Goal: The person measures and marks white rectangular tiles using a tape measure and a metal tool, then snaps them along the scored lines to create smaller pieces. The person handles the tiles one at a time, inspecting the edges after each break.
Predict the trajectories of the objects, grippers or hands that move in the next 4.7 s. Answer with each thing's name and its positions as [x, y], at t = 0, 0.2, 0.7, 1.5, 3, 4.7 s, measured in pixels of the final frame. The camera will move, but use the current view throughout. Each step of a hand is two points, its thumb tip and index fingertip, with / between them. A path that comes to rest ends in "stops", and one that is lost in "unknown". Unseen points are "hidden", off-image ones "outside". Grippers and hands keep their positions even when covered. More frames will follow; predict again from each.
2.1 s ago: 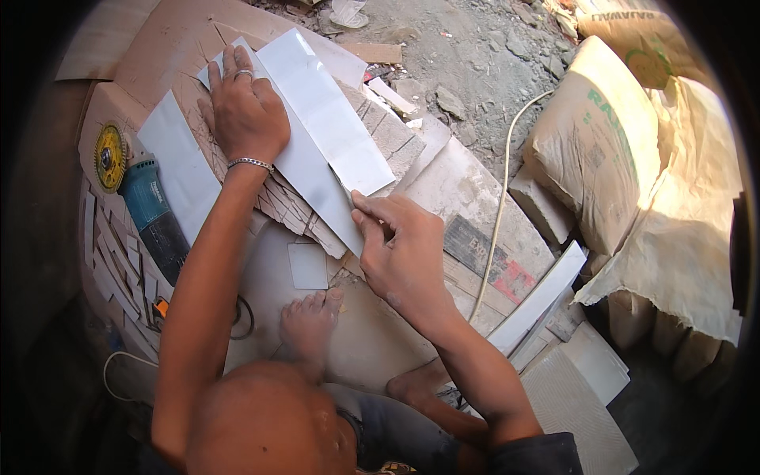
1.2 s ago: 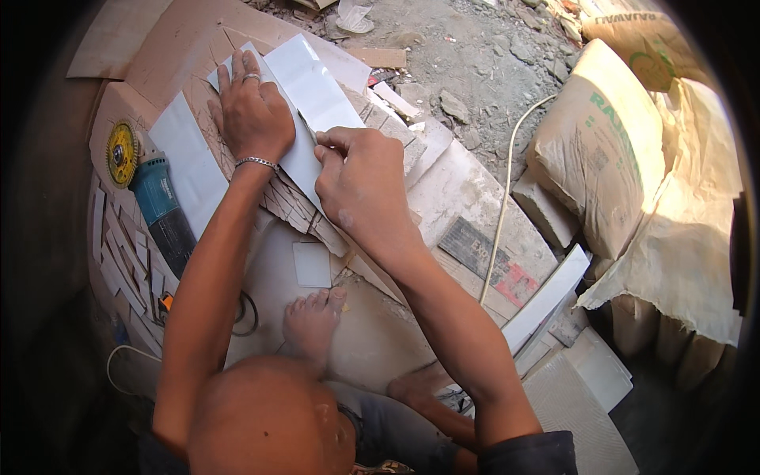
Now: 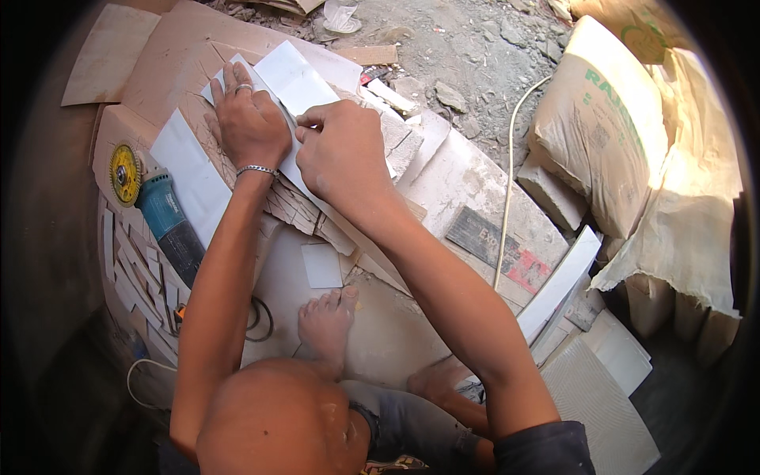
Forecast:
long white tile strip: [292, 166] [301, 177] [315, 180] [313, 181] [320, 175] [313, 177]
flat metal chisel: [291, 120] [280, 100] [280, 84] [266, 82] [361, 197] [364, 212]
left hand: [256, 90]/[237, 64] [258, 89]/[240, 61] [263, 92]/[241, 65] [272, 90]/[242, 64] [259, 89]/[240, 61] [256, 90]/[238, 62]
right hand: [300, 132]/[299, 124] [294, 119]/[296, 111] [293, 102]/[287, 86] [262, 97]/[276, 105] [384, 221]/[370, 194] [387, 232]/[371, 208]

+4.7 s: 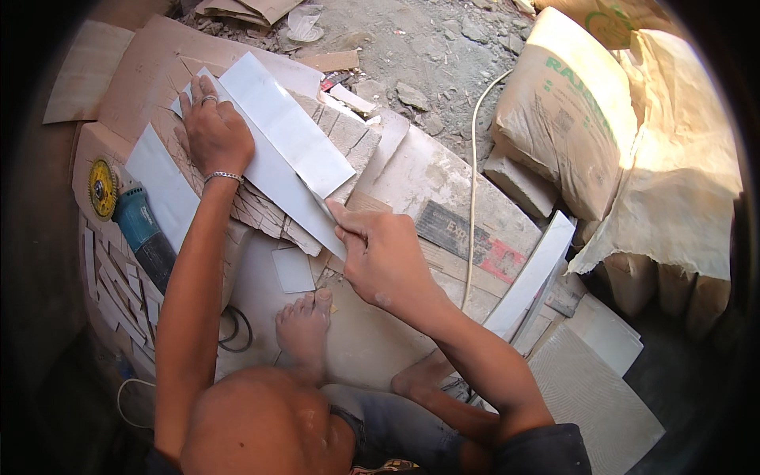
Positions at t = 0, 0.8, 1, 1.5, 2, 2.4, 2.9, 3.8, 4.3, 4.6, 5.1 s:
white rectangular tile: [291, 122] [291, 122] [272, 138] [288, 147] [310, 149] [301, 160] [312, 151] [259, 158] stops
long white tile strip: [280, 184] [277, 150] [398, 114] [474, 122] [447, 142] [367, 158] [374, 148] [346, 173] [346, 172] [345, 172] [349, 167]
flat metal chisel: [328, 211] [338, 217] [436, 197] [484, 211] [464, 228] [395, 246] [383, 244] [341, 244] [343, 248] [342, 247] [358, 234]
left hand: [223, 102]/[206, 76] [188, 125]/[174, 95] [225, 127]/[238, 72] [249, 160]/[317, 112] [305, 188]/[314, 100] [299, 194]/[298, 114] [302, 179]/[304, 106] [345, 116]/[344, 75] [340, 122]/[332, 77] [334, 123]/[326, 80] [340, 124]/[329, 80]
right hand: [351, 229]/[335, 208] [333, 237]/[358, 199] [405, 208]/[443, 163] [441, 210]/[485, 176] [417, 230]/[461, 188] [365, 254]/[403, 211] [360, 252]/[400, 209] [341, 261]/[372, 215] [342, 263]/[371, 215] [340, 263]/[369, 214] [341, 250]/[375, 206]

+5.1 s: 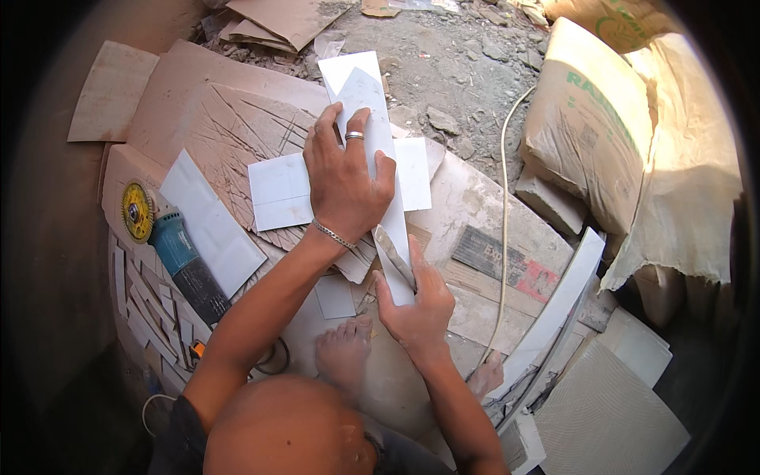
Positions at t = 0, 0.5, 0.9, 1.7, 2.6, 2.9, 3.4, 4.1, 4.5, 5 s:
white rectangular tile: [299, 189] [299, 189] [289, 191] [331, 160] [167, 380] [189, 415] [216, 460] [258, 434] [238, 406] [239, 357]
long white tile strip: [387, 196] [393, 200] [413, 177] [502, 164] [314, 144] [297, 132] [290, 133] [293, 137] [304, 166] [304, 166]
flat metal chisel: [398, 261] [401, 248] [432, 245] [511, 230] [380, 167] hidden hidden hidden [316, 279] [428, 422]
left hand: [376, 153]/[362, 110] [385, 156]/[364, 112] [383, 164]/[352, 109] [330, 188]/[365, 113] [191, 404]/[141, 365] [212, 444]/[175, 415] [228, 461]/[212, 456] [263, 436]/[249, 424] [189, 358]/[250, 380] [217, 261]/[338, 273]
right hand: [381, 277]/[414, 233] [383, 266]/[416, 221] [401, 249]/[435, 213] [480, 213]/[503, 193] [371, 190]/[357, 151] [377, 195]/[379, 152] [363, 197]/[376, 154] [370, 198]/[378, 157] [305, 308]/[278, 257] [337, 353]/[307, 340]

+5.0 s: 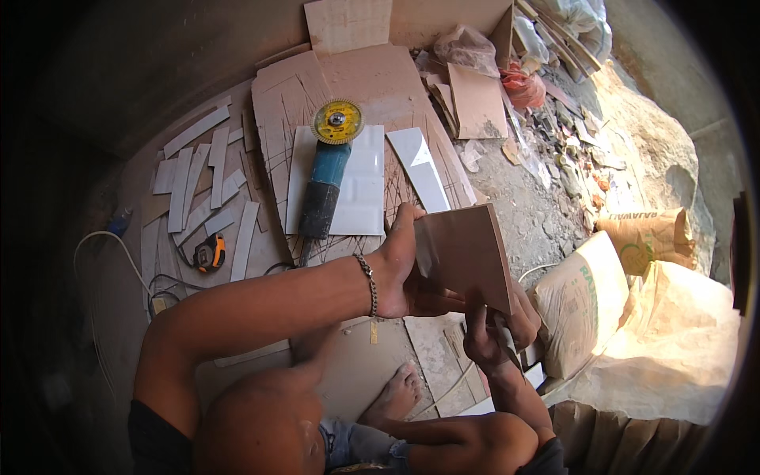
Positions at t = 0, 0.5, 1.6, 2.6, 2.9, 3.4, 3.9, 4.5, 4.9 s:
white rectangular tile: [463, 255] [569, 269] [565, 282] [567, 286] [559, 286] [549, 292] [542, 294] [541, 294] [556, 290]
flat metal chisel: [505, 338] [626, 330] [640, 318] [641, 327] [633, 320] [624, 316] [619, 313] [619, 314] [626, 323]
left hand: [427, 211]/[471, 266] [500, 285]/[484, 285] [488, 320]/[490, 296] [491, 310]/[492, 292] [487, 317]/[490, 294] [488, 327]/[488, 299] [484, 340]/[491, 302] [482, 336]/[489, 297] [480, 331]/[488, 298]
right hand: [472, 292]/[483, 272] [599, 289]/[591, 287] [614, 288]/[598, 305] [616, 298]/[602, 296] [610, 293]/[598, 290] [599, 292]/[588, 298] [595, 292]/[584, 296] [596, 292]/[587, 295] [607, 296]/[596, 294]

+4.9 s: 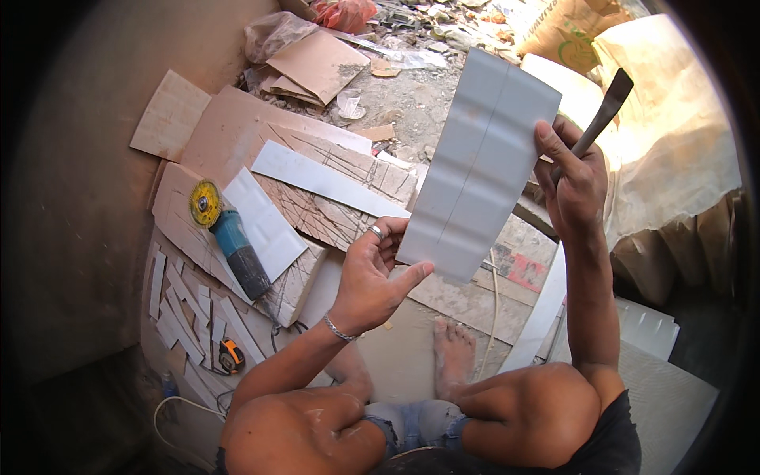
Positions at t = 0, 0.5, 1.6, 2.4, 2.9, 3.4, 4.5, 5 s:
white rectangular tile: [475, 164] [474, 166] [479, 157] [465, 155] [407, 178] [358, 205] [462, 121] [482, 146]
flat metal chisel: [594, 126] [592, 122] [631, 175] [625, 236] [554, 206] hidden [617, 106] [618, 117]
left hand: [432, 268]/[419, 229] [431, 265]/[420, 232] [410, 241]/[403, 218] [451, 274]/[389, 200] [417, 259]/[356, 208] [380, 273]/[329, 237] [452, 246]/[393, 180] [446, 257]/[415, 202]
right hand: [541, 118]/[528, 126] [539, 118]/[534, 137] [535, 147]/[539, 167] [521, 175]/[522, 163] [455, 187]/[454, 175] [384, 211]/[427, 188] [529, 88]/[533, 111] [549, 96]/[563, 133]

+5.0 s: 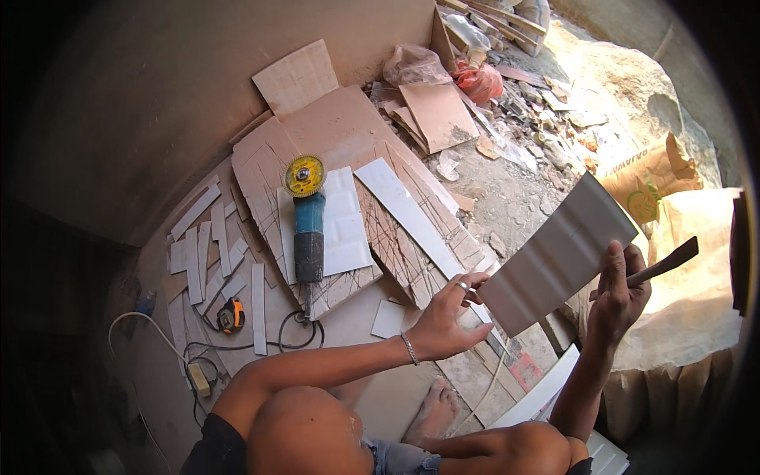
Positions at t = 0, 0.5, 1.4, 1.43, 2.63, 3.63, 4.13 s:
white rectangular tile: [558, 255] [554, 257] [550, 260] [550, 260] [560, 264] [462, 279] [398, 283]
flat metal chisel: [653, 270] [648, 302] [629, 321] [629, 320] [647, 325] [550, 287] [481, 280]
left hand: [491, 325]/[487, 273] [485, 316]/[483, 270] [481, 312]/[480, 284] [480, 312]/[479, 284] [483, 295]/[472, 285] [404, 271]/[403, 265] [334, 271]/[334, 269]
right hand: [616, 240]/[614, 268] [615, 258]/[606, 259] [592, 274]/[591, 268] [593, 274]/[591, 268] [607, 276]/[606, 275] [517, 288]/[516, 282] [467, 301]/[480, 271]

